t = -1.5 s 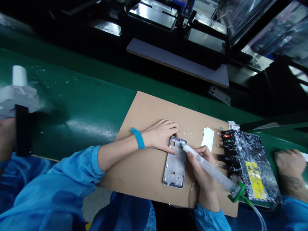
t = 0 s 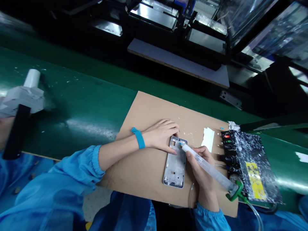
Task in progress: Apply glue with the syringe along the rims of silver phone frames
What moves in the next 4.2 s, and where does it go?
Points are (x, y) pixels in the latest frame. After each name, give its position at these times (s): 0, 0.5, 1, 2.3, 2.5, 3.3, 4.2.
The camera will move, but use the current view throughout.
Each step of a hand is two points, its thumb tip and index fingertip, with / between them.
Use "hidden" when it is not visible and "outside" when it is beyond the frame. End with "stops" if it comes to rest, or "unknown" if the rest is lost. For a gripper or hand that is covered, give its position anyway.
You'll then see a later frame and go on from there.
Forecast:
glue syringe with green cap: (210, 169) (210, 169) (209, 169) (207, 168) (208, 168) (207, 168) (217, 170)
silver phone frame: (175, 162) (175, 162) (175, 162) (175, 162) (175, 162) (175, 162) (169, 156)
left hand: (176, 154)/(176, 139) (176, 155)/(176, 139) (177, 153)/(176, 139) (176, 154)/(176, 139) (177, 153)/(176, 139) (176, 155)/(176, 139) (173, 144)/(175, 125)
right hand: (187, 152)/(193, 154) (187, 151)/(192, 154) (187, 151)/(192, 154) (186, 150)/(191, 151) (186, 150)/(190, 152) (187, 150)/(191, 151) (199, 151)/(201, 154)

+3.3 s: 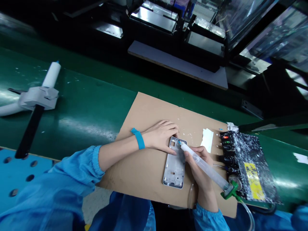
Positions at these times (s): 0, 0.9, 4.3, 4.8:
glue syringe with green cap: (206, 168) (216, 171) hidden (203, 150)
silver phone frame: (175, 163) (169, 158) hidden hidden
left hand: (175, 156)/(175, 139) (173, 145)/(175, 126) unknown
right hand: (186, 151)/(190, 152) (198, 152)/(201, 154) unknown

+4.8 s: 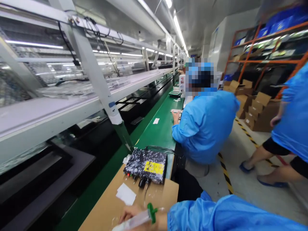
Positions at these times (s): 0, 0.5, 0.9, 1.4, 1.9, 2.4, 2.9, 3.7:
glue syringe with green cap: (135, 221) (160, 215) (159, 219) (161, 218) (161, 219) (159, 222) (161, 219) (161, 218)
right hand: outside (142, 214)/(142, 207) (147, 218)/(142, 210) (149, 213)/(148, 212) (149, 216)/(147, 214) (146, 221)/(144, 218) (149, 219)/(145, 216) (148, 217)/(145, 214)

